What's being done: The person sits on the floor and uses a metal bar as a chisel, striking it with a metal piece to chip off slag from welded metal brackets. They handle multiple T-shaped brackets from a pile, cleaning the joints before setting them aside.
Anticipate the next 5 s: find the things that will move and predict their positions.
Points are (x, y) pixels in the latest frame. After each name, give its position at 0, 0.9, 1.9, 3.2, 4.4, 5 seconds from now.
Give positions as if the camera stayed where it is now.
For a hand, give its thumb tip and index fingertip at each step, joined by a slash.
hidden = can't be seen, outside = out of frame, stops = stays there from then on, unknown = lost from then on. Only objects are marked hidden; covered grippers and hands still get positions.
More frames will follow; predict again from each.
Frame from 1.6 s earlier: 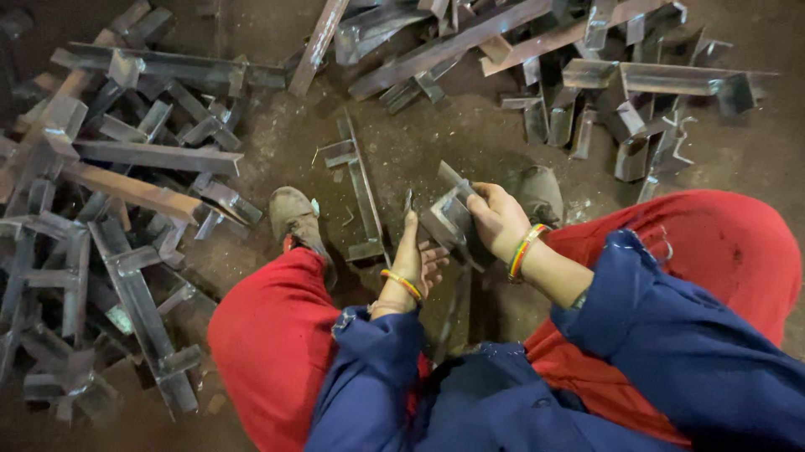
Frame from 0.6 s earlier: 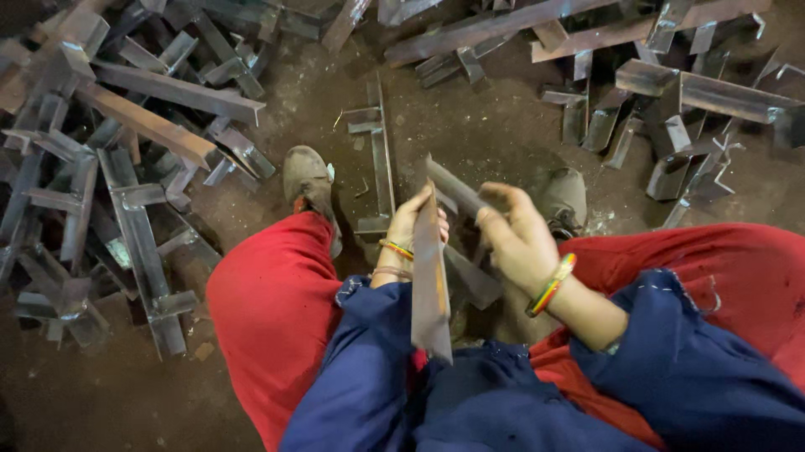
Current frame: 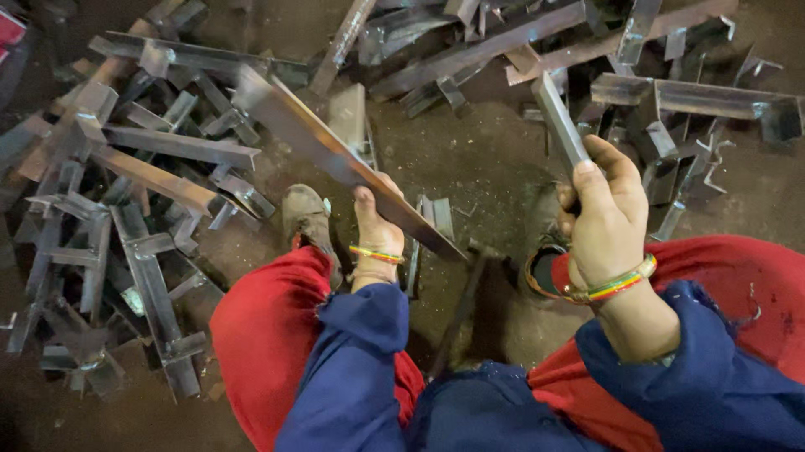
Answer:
welded angle-iron bracket: (346, 163) (398, 234) (396, 266) (392, 239) (377, 177) (371, 180)
steel bar chisel: (563, 128) (461, 175) (456, 213) (474, 203) (405, 237) (394, 239)
left hand: (362, 196)/(381, 185) (384, 198)/(406, 193) (372, 230)/(395, 234) (379, 243)/(384, 223) (346, 150)/(372, 149) (342, 152)/(368, 150)
right hand: (586, 167)/(587, 142) (464, 204)/(452, 185) (432, 226)/(439, 227) (458, 208)/(456, 215) (435, 284)/(419, 254) (417, 280)/(402, 259)

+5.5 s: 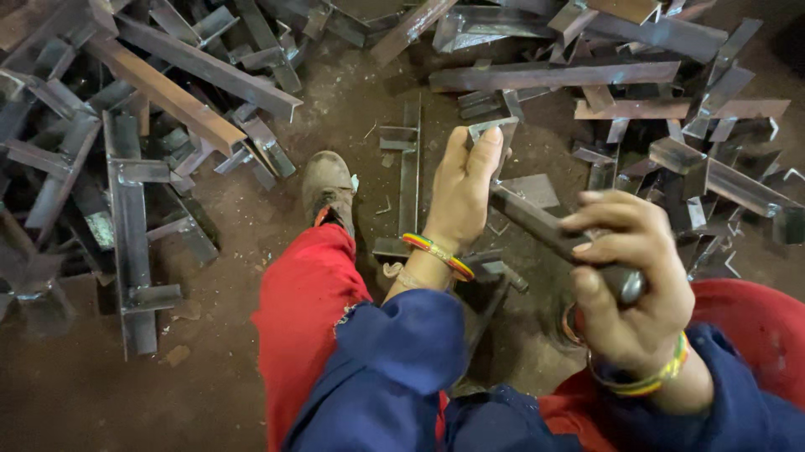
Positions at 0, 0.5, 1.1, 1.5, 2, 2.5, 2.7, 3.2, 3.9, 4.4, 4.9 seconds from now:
welded angle-iron bracket: (498, 176) (499, 175) (492, 180) (495, 181) (485, 181) (489, 181) (499, 184) (497, 184) (481, 190) (478, 190) (492, 196)
steel bar chisel: (560, 239) (604, 135) (594, 155) (566, 163) (588, 152) (558, 163) (574, 151) (532, 165) (513, 172) (520, 172) (569, 160)
left hand: (492, 134)/(498, 141) (488, 135)/(493, 148) (478, 137)/(483, 148) (475, 139)/(484, 147) (467, 140)/(468, 134) (471, 141)/(477, 136) (488, 138)/(495, 147) (483, 142)/(484, 144) (475, 148)/(489, 157) (470, 147)/(487, 150) (475, 144)/(490, 148)
right hand: (571, 260)/(588, 240) (728, 63)/(696, 105) (765, 84)/(699, 147) (735, 78)/(659, 159) (745, 85)/(681, 152) (716, 90)/(651, 148) (669, 97)/(614, 141) (695, 113)/(624, 165) (636, 124)/(598, 197) (643, 118)/(601, 190) (684, 137)/(625, 190)

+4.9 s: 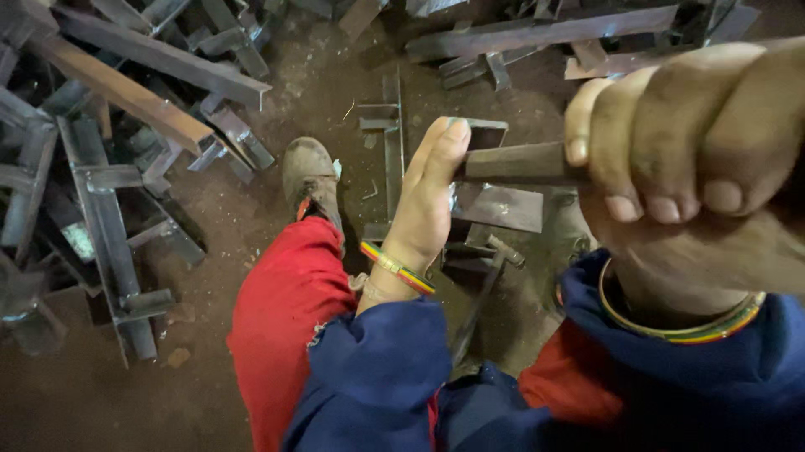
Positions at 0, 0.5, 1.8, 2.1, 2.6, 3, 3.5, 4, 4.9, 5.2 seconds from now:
welded angle-iron bracket: (478, 191) (476, 182) (469, 175) (467, 168) (436, 161) (426, 168) (406, 164) (394, 168) (379, 167) (379, 172)
steel bar chisel: (560, 163) (511, 169) (529, 167) (522, 178) (525, 176) (609, 218) (475, 215) (464, 195) (461, 203) (457, 217)
left hand: (456, 134)/(474, 136) (459, 129)/(478, 137) (447, 125)/(469, 124) (440, 121)/(458, 117) (400, 119)/(426, 109) (374, 111)/(394, 97) (356, 108)/(378, 109) (343, 114)/(361, 108) (325, 126)/(339, 121) (325, 131)/(338, 125)
right hand: (708, 137)/(629, 196) (674, 70)/(602, 175) (682, 51)/(627, 158) (681, 86)/(621, 186) (660, 117)/(606, 176) (790, 193)/(705, 237) (475, 220)/(480, 205) (462, 209)/(465, 189) (456, 220)/(463, 201) (455, 228)/(460, 214)

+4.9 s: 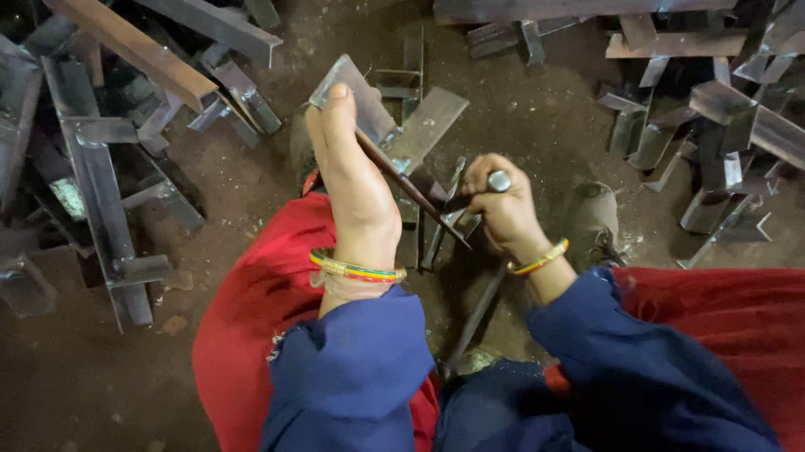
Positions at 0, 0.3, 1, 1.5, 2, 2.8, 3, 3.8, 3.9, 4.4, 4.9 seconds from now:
welded angle-iron bracket: (392, 148) (392, 153) (384, 164) (387, 167) (394, 167) (402, 171) (397, 162) stops
steel bar chisel: (478, 191) (471, 205) (493, 216) (484, 219) (495, 208) (489, 216) (501, 200) (502, 206) (502, 205) (485, 227) (474, 230)
left hand: (333, 96)/(349, 91) (334, 102)/(348, 96) (298, 113)/(322, 95) (300, 114)/(327, 96) (308, 120)/(334, 103) (323, 112)/(348, 96) (323, 108)/(353, 95) (321, 107)/(351, 95) (320, 108)/(346, 95) (325, 103)/(349, 94) (329, 101)/(352, 95)
right hand: (470, 209)/(480, 189) (468, 217)/(476, 202) (488, 216)/(507, 201) (481, 215)/(496, 200) (491, 200)/(503, 191) (485, 206)/(498, 195) (494, 203)/(506, 193) (495, 202)/(508, 193) (497, 207)/(510, 197) (482, 221)/(494, 209) (474, 228)/(482, 213)

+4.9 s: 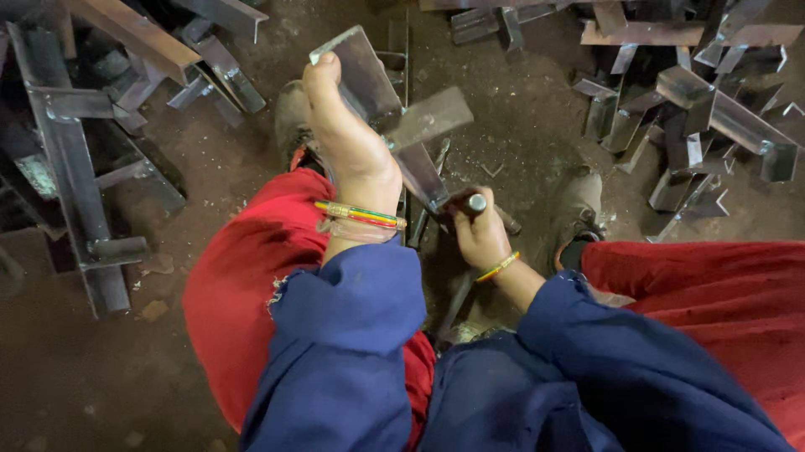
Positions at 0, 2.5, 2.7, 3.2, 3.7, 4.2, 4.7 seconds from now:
welded angle-iron bracket: (390, 126) hidden (376, 119) (350, 125) (342, 120) stops
steel bar chisel: (463, 205) (506, 185) (463, 216) (468, 198) (468, 193) (485, 181) (483, 186)
right hand: (462, 203)/(471, 187) (495, 191)/(510, 181) (458, 208)/(468, 198) (456, 201)/(466, 193) (457, 195)/(466, 188) (478, 185)/(489, 178) (476, 190)/(486, 180)

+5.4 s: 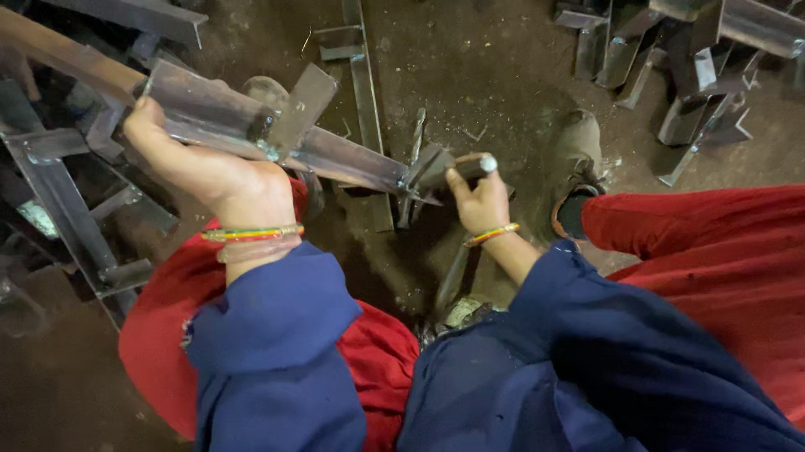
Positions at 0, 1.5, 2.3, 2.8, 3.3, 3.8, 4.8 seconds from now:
steel bar chisel: (460, 171) (465, 176) (466, 162) (457, 178) (438, 194) (447, 189) (444, 180)
left hand: (134, 106)/(172, 86) (139, 99)/(175, 76) (144, 94)/(181, 75) (139, 105)/(175, 84) (137, 100)/(173, 78) (140, 94)/(179, 73) (143, 85)/(179, 62)
right hand: (446, 177)/(456, 169) (456, 178)/(466, 167) (461, 167)/(469, 155) (450, 180)/(457, 168) (441, 190)/(449, 173) (441, 188)/(448, 177) (434, 189)/(443, 177)

